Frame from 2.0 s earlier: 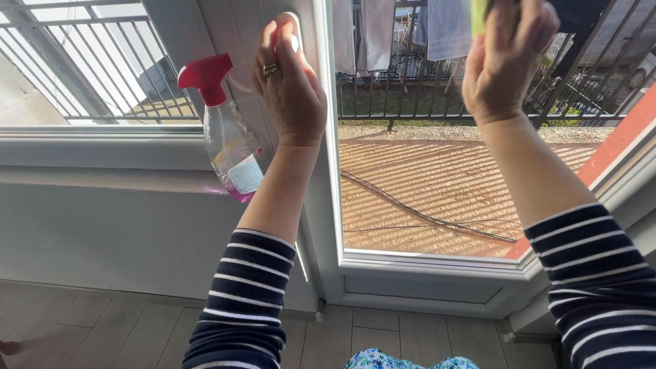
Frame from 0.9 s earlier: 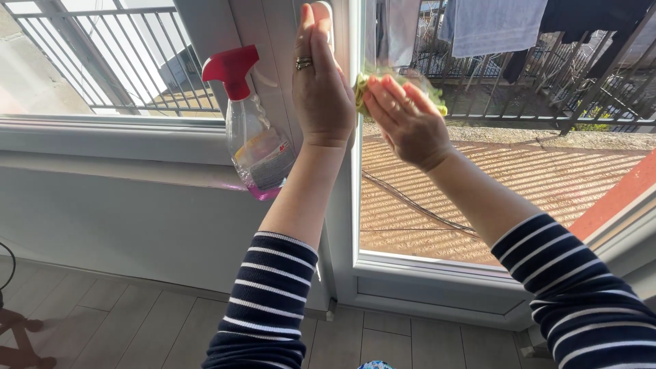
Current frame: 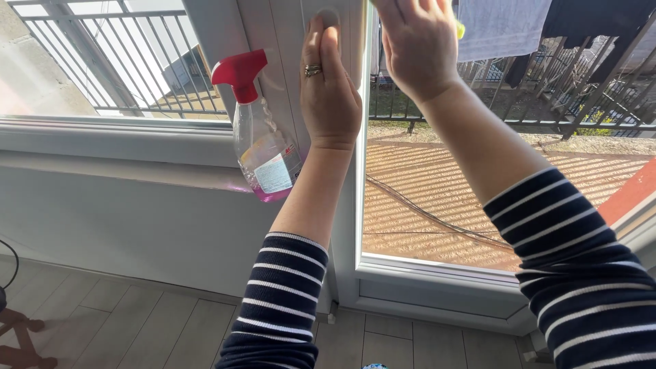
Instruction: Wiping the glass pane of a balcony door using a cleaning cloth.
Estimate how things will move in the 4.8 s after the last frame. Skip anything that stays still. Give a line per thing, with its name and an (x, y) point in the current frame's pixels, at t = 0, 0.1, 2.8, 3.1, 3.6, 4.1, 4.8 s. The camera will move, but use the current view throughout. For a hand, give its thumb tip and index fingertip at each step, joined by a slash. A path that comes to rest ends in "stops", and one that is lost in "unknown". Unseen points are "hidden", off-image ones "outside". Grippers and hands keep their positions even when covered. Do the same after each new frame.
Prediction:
light green cleaning cloth: (397, 65) (396, 60) outside (573, 38) (580, 97) (538, 119) (596, 146)
left hand: (328, 58)/(332, 28) (335, 57)/(334, 23) (327, 55)/(332, 22) (324, 61)/(330, 28) (320, 73)/(325, 52) (324, 68)/(330, 53) (315, 72)/(324, 36)

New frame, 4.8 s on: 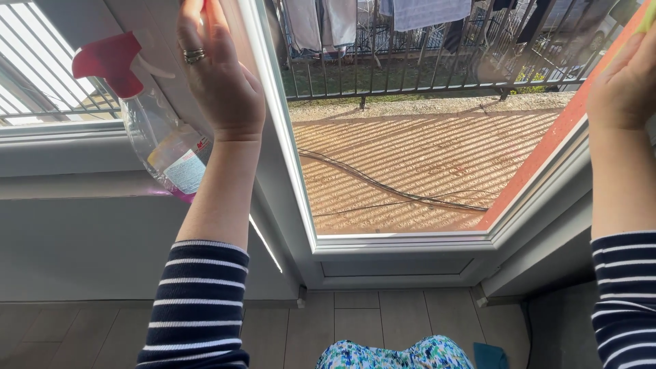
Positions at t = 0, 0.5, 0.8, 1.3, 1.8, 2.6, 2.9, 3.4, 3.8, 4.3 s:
light green cleaning cloth: (515, 102) (549, 116) (357, 146) (579, 138) (369, 155) (382, 113) (380, 186) (417, 16) (341, 169) (424, 47)
left hand: (215, 49)/(216, 5) (222, 38)/(226, 10) (228, 50)/(229, 24) (223, 51)/(228, 24) (224, 56)/(227, 23) (225, 58)/(223, 19) (228, 60)/(224, 15) (219, 52)/(221, 9) (227, 59)/(220, 11) (234, 58)/(234, 19)

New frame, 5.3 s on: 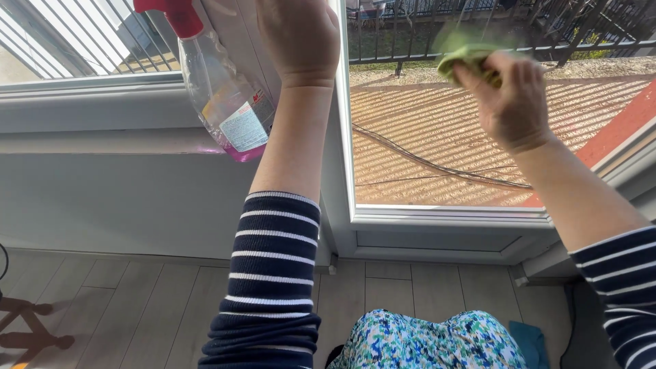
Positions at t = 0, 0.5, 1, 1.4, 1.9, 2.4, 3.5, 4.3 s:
light green cleaning cloth: (472, 63) (398, 98) (452, 91) (384, 64) (398, 174) outside outside (551, 67)
right hand: (473, 74)/(453, 64) (391, 113)/(371, 103) (443, 100)/(427, 95) (373, 75)/(350, 60) (397, 183)/(373, 181) (491, 15)/outside outside (529, 83)/(529, 78)

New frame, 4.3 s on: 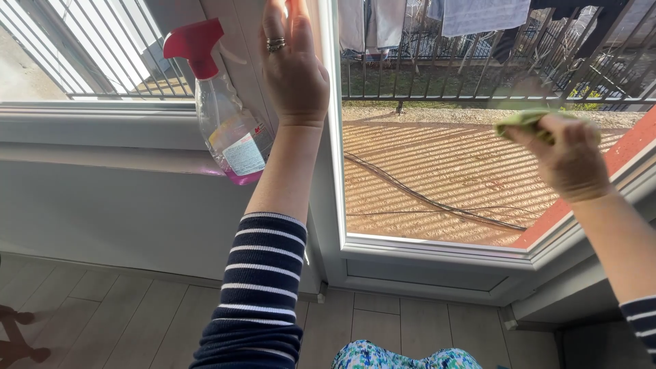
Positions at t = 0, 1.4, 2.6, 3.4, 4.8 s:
light green cleaning cloth: (531, 123) (644, 65) (627, 62) (448, 187) (461, 171)
left hand: (296, 50)/(297, 3) (284, 44)/(292, 17) (280, 47)/(287, 18) (272, 52)/(281, 14) (284, 60)/(287, 8)
right hand: (512, 136)/(513, 131) (631, 91)/outside (625, 74)/outside (442, 195)/(451, 178) (456, 174)/(454, 163)

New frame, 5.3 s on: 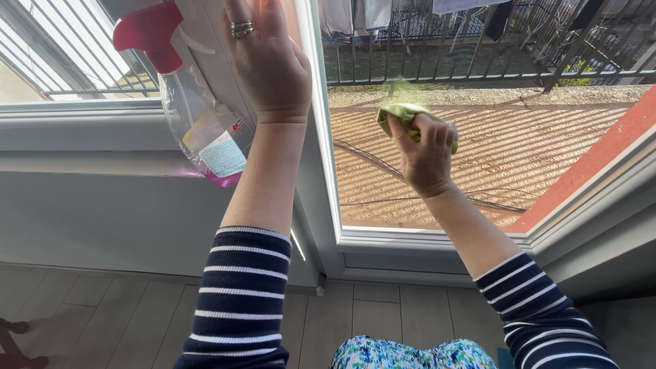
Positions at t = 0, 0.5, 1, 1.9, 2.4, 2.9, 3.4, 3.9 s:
light green cleaning cloth: (408, 120) (420, 159) (361, 105) (428, 135) (394, 166) (480, 146) (451, 143) (465, 164)
left hand: (265, 40)/outside (267, 39)/outside (274, 41)/outside (278, 44)/outside (268, 40)/outside (269, 37)/outside (266, 42)/outside (262, 37)/outside
right hand: (398, 130)/(396, 113) (411, 169)/(410, 155) (351, 115)/(334, 100) (421, 144)/(418, 131) (380, 174)/(373, 166) (470, 149)/(465, 140) (435, 148)/(437, 138) (454, 173)/(456, 162)

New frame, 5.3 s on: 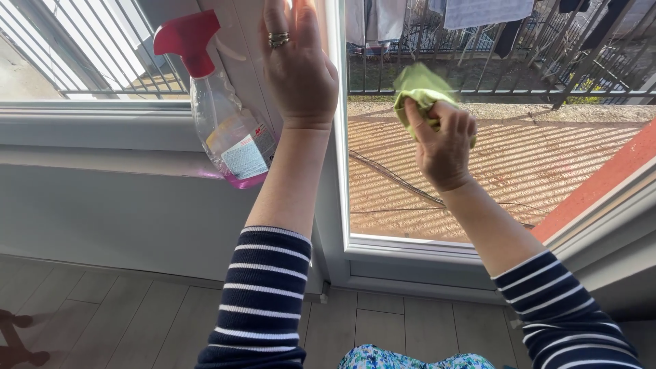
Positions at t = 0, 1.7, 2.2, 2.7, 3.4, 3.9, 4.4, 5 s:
light green cleaning cloth: (424, 110) (383, 238) (474, 141) (413, 222) (585, 76) (504, 123) (547, 54) (558, 38)
right hand: (413, 118)/(415, 100) (374, 248)/(367, 245) (461, 152)/(454, 136) (413, 227)/(392, 223) (581, 106)/(586, 61) (496, 134)/(491, 114) (557, 73)/(552, 30) (570, 66)/(558, 9)

